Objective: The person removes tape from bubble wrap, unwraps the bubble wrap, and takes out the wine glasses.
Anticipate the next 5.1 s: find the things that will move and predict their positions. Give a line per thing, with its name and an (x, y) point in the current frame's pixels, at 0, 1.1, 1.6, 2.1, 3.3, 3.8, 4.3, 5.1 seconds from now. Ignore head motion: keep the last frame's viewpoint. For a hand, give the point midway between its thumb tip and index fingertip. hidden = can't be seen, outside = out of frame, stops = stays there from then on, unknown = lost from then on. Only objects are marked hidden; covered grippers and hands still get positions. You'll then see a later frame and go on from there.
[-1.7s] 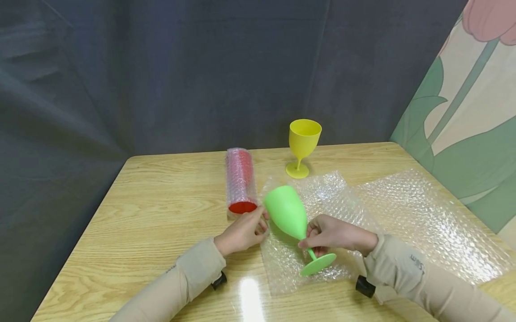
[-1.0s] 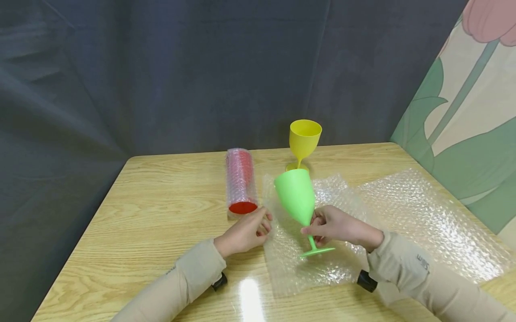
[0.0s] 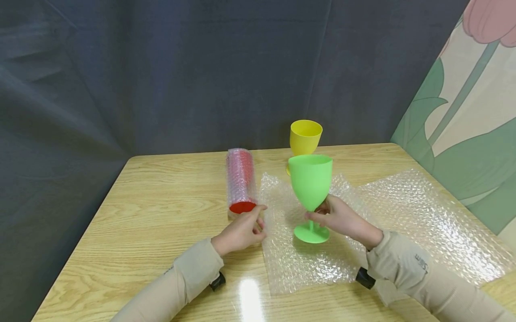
green plastic wine glass: (311, 192) (315, 187) (314, 188) (313, 186) (312, 179) (311, 176) (309, 173) (307, 169)
right hand: (312, 210) (310, 202) (310, 198) (309, 196) (307, 186) (307, 181) (305, 179) (303, 175)

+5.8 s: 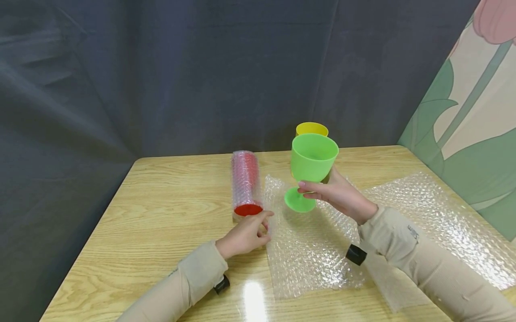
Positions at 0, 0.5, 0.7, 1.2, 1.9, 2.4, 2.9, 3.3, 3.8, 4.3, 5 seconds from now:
green plastic wine glass: (310, 170) (310, 167) (309, 168) (308, 168) (302, 160) (300, 160) (301, 157) (298, 157) (297, 156) (295, 156) (292, 154)
right hand: (306, 175) (306, 173) (305, 173) (304, 173) (299, 167) (298, 165) (298, 161) (296, 160) (294, 159) (294, 156) (291, 155)

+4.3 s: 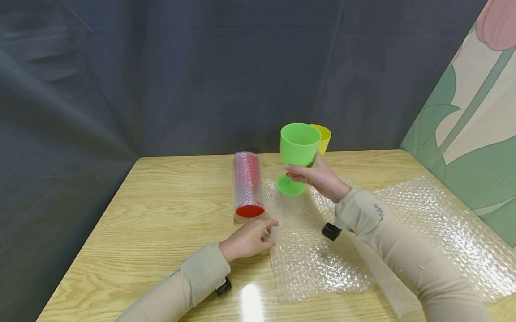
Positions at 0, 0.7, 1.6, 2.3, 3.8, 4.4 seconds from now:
green plastic wine glass: (298, 157) (294, 156) (291, 156) (288, 156) (283, 156) (280, 155)
right hand: (296, 158) (293, 157) (292, 156) (289, 154) (285, 156) (283, 155)

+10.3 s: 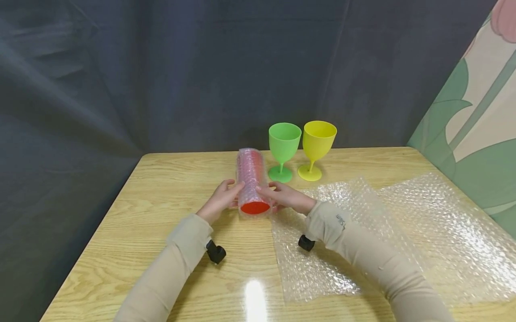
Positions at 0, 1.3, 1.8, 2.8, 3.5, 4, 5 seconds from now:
red wine glass in bubble wrap: (252, 182) (253, 188) (263, 200) (272, 204) stops
left hand: (244, 182) (242, 171) (255, 179) (263, 185) stops
right hand: (268, 189) (275, 197) (289, 187) (278, 186) (279, 185) stops

